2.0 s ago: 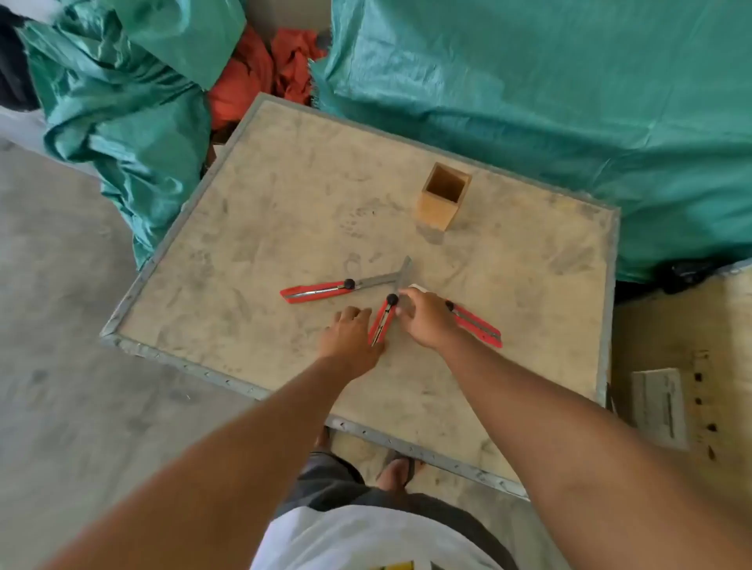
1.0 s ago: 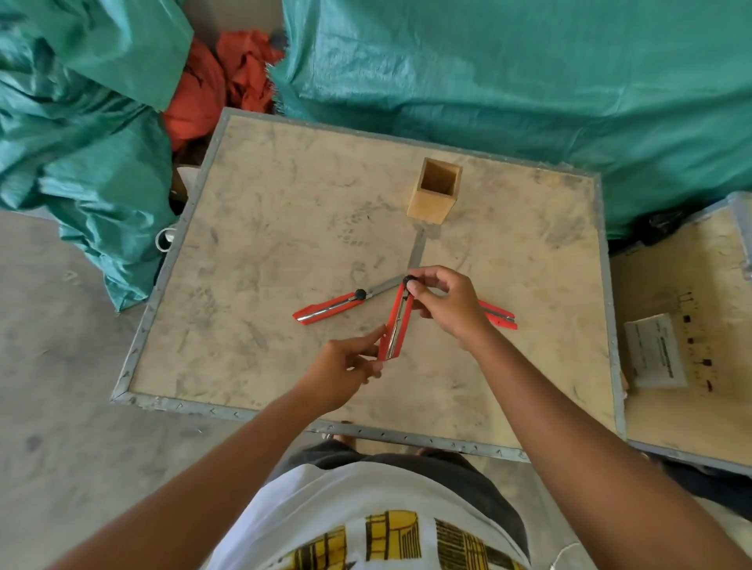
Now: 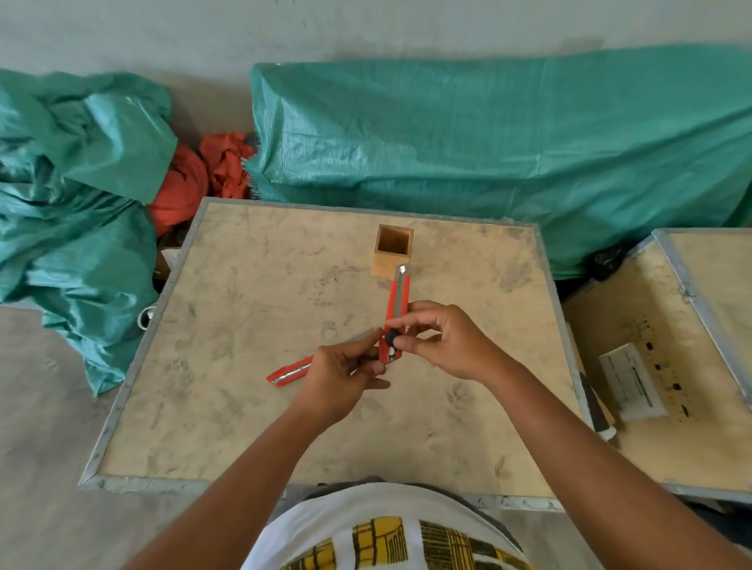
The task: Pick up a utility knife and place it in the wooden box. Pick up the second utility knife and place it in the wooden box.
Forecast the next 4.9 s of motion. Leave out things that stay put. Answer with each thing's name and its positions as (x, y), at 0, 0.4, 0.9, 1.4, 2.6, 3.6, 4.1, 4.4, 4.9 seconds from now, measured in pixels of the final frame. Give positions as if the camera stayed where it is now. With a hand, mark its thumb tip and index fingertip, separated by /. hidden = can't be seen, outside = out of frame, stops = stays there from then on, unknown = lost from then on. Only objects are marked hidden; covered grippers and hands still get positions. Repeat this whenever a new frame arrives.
red utility knife: (396, 314) (413, 306) (420, 278) (411, 241) (401, 237) stops
red utility knife: (296, 370) (296, 370) (296, 370) (296, 370) (296, 370) (304, 367) (323, 341) (370, 323) (412, 280)
left hand: (378, 369)/(387, 333) (403, 364)/(412, 326) (405, 335)/(416, 298) (384, 287)/(394, 255) (389, 260)/(374, 234) (288, 383)/(299, 364) (314, 367)/(313, 338) (356, 365)/(359, 329) (403, 333)/(403, 297)
right hand: (397, 341)/(386, 324) (414, 338)/(411, 319) (419, 309)/(415, 287) (410, 247)/(408, 244) (412, 254)/(411, 238) (328, 366)/(332, 353) (344, 317)/(347, 309) (382, 289)/(380, 278) (417, 298)/(408, 284)

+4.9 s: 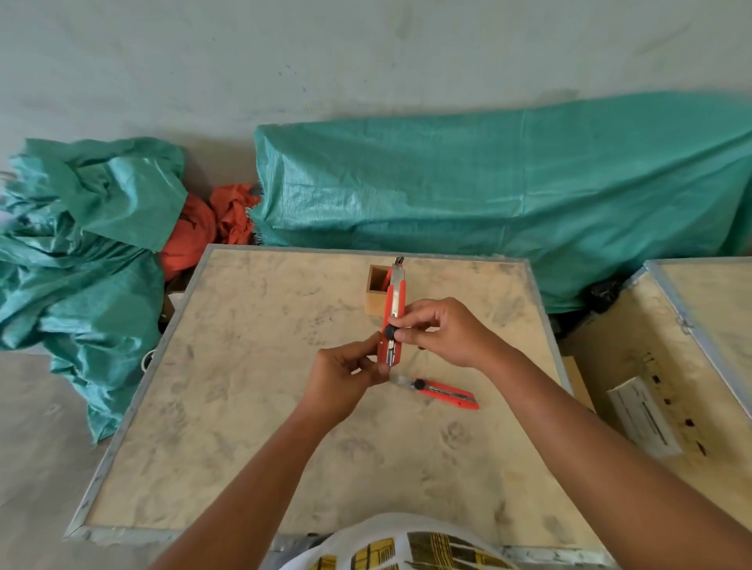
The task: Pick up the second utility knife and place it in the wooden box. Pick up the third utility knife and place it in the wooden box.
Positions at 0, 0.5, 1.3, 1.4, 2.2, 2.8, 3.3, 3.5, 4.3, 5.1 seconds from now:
red utility knife: (392, 317) (393, 311) (397, 297) (395, 293) (386, 264) (379, 269) stops
red utility knife: (447, 394) (447, 394) (447, 394) (447, 394) (447, 394) (447, 394) (447, 394) (447, 394) (440, 405) (399, 339)
left hand: (385, 370)/(385, 335) (388, 364)/(390, 326) (387, 347)/(386, 312) (386, 342)/(384, 308) (382, 292)/(367, 272) (381, 291)/(377, 275) (395, 337)/(387, 319) (406, 382)/(405, 364) (398, 372)/(401, 360) (382, 378)/(386, 350)
right hand: (398, 335)/(390, 322) (387, 343)/(394, 330) (385, 323)/(398, 314) (393, 308)/(395, 298) (391, 271)/(384, 258) (389, 273)/(381, 260) (428, 341)/(420, 330) (433, 380)/(428, 371) (430, 384)/(413, 374) (406, 321)/(404, 310)

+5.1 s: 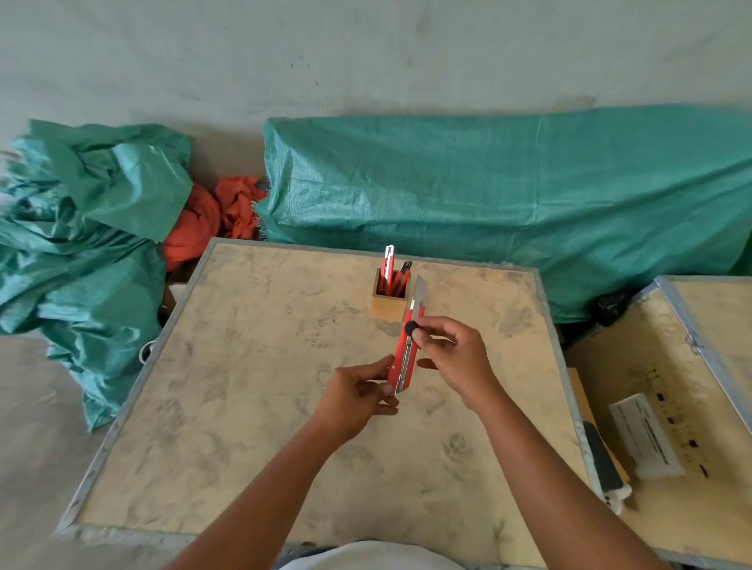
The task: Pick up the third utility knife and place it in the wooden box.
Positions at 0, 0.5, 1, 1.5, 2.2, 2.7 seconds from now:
red utility knife: (407, 349) (406, 317) (417, 322) (415, 309) (409, 260) (403, 274)
left hand: (387, 390)/(392, 361) (392, 364)/(397, 336) (404, 369)/(409, 339) (401, 358)/(406, 327) (395, 296)/(396, 264) (393, 295)/(388, 271)
right hand: (415, 332)/(414, 320) (408, 352)/(402, 333) (413, 352)/(424, 343) (414, 332)/(418, 323) (414, 268)/(415, 255) (405, 288)/(405, 271)

